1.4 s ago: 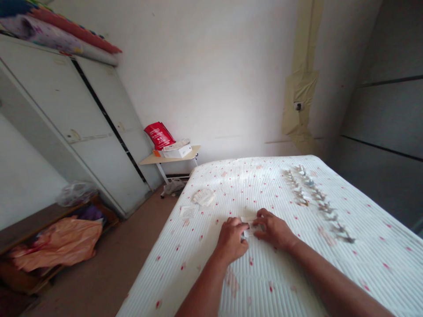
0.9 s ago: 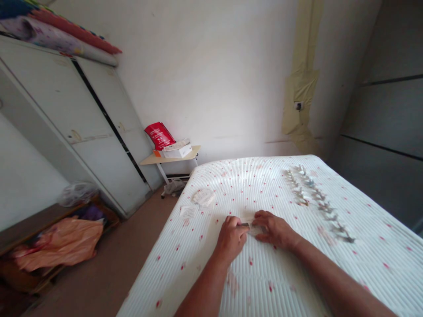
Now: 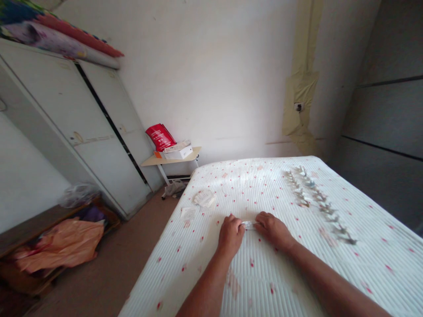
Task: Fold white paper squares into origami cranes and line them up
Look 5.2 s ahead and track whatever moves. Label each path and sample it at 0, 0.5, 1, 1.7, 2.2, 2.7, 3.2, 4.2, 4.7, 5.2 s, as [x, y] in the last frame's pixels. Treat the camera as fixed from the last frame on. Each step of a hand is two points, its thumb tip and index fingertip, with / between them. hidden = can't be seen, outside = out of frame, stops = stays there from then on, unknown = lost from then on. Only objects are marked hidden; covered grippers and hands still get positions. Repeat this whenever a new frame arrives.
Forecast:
left hand: [242, 225]/[242, 231] [243, 221]/[240, 223] [242, 221]/[240, 224] [244, 223]/[244, 220] [243, 225]/[242, 223] stops

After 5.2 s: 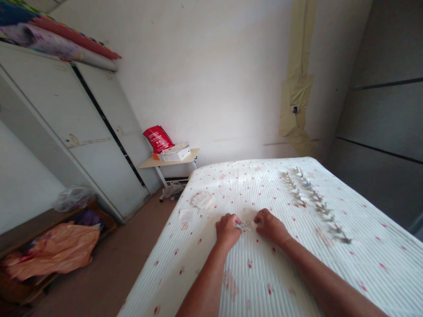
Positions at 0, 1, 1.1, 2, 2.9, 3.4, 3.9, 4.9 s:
left hand: [236, 230]/[239, 224] [242, 228]/[239, 224] [241, 229]/[239, 224] [240, 230]/[238, 217] [239, 230]/[240, 225] [240, 231]/[242, 229] [240, 231]/[244, 229] [240, 223]/[237, 224]
right hand: [262, 227]/[257, 225] [257, 227]/[257, 224] [260, 227]/[257, 224] [256, 229]/[253, 216] [258, 229]/[250, 219] [259, 231]/[253, 227] [254, 227]/[250, 229] [249, 228]/[250, 232]

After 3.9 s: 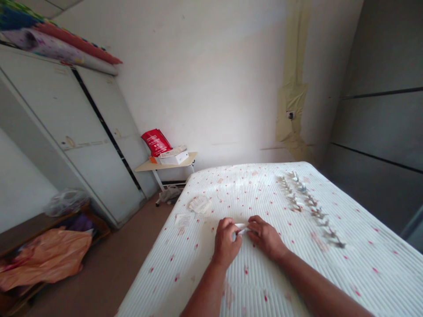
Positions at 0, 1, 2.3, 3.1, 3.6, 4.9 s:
left hand: [237, 236]/[241, 234] [238, 228]/[235, 229] [238, 228]/[237, 226] [234, 227]/[231, 215] [239, 229]/[233, 218] [241, 231]/[235, 228]
right hand: [251, 232]/[248, 234] [246, 233]/[247, 237] [247, 229]/[249, 233] [250, 230]/[248, 212] [248, 235]/[245, 227] [250, 223]/[253, 229]

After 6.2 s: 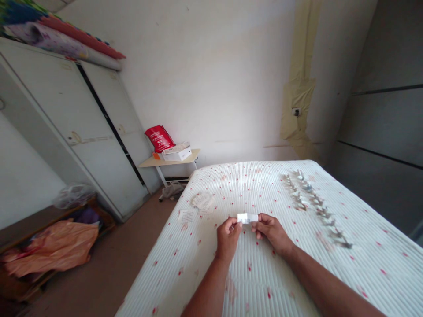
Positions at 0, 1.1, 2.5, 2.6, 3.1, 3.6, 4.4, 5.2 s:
right hand: [252, 223]/[255, 229] [252, 226]/[253, 227] [253, 227]/[255, 223] [252, 227]/[255, 225] [254, 223]/[257, 219] [251, 226]/[253, 225] [250, 224]/[251, 228] [248, 226]/[250, 230]

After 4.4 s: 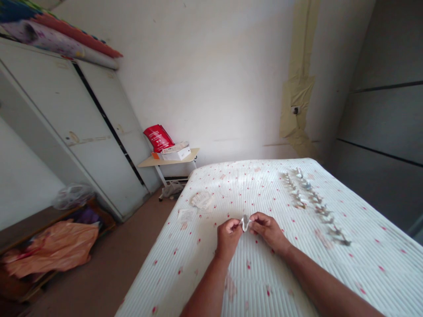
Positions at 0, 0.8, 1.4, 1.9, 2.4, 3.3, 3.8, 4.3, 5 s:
left hand: [242, 226]/[244, 229] [245, 226]/[247, 231] [247, 227]/[248, 231] [246, 228]/[247, 231] [246, 226]/[247, 229] [245, 225]/[245, 226] [245, 225]/[245, 228] [248, 230]/[247, 222] [245, 233]/[242, 217]
right hand: [249, 222]/[250, 226] [247, 225]/[249, 228] [247, 223]/[250, 229] [247, 224]/[249, 228] [247, 224]/[249, 228] [246, 226]/[246, 228] [246, 224]/[248, 224] [248, 224]/[251, 229] [253, 230]/[258, 235]

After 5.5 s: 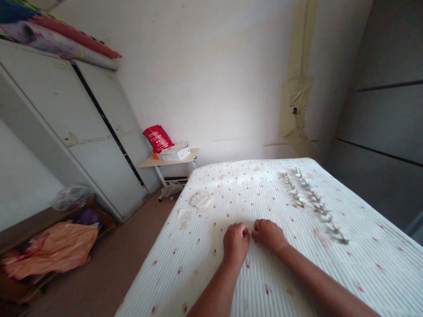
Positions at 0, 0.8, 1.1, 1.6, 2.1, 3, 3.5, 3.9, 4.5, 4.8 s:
left hand: [244, 235]/[248, 237] [245, 241]/[250, 240] [245, 242]/[250, 241] [245, 244]/[249, 237] [246, 245]/[250, 237] [244, 245]/[250, 240] [243, 245]/[249, 239] [241, 237]/[243, 235] [241, 230]/[244, 230] [241, 230]/[242, 223]
right hand: [259, 233]/[256, 234] [260, 232]/[258, 227] [255, 222]/[250, 222] [251, 229]/[248, 230] [247, 230]/[248, 228] [255, 233]/[254, 231] [255, 231]/[248, 224] [256, 232]/[251, 227] [251, 226]/[253, 229] [250, 227]/[251, 227]

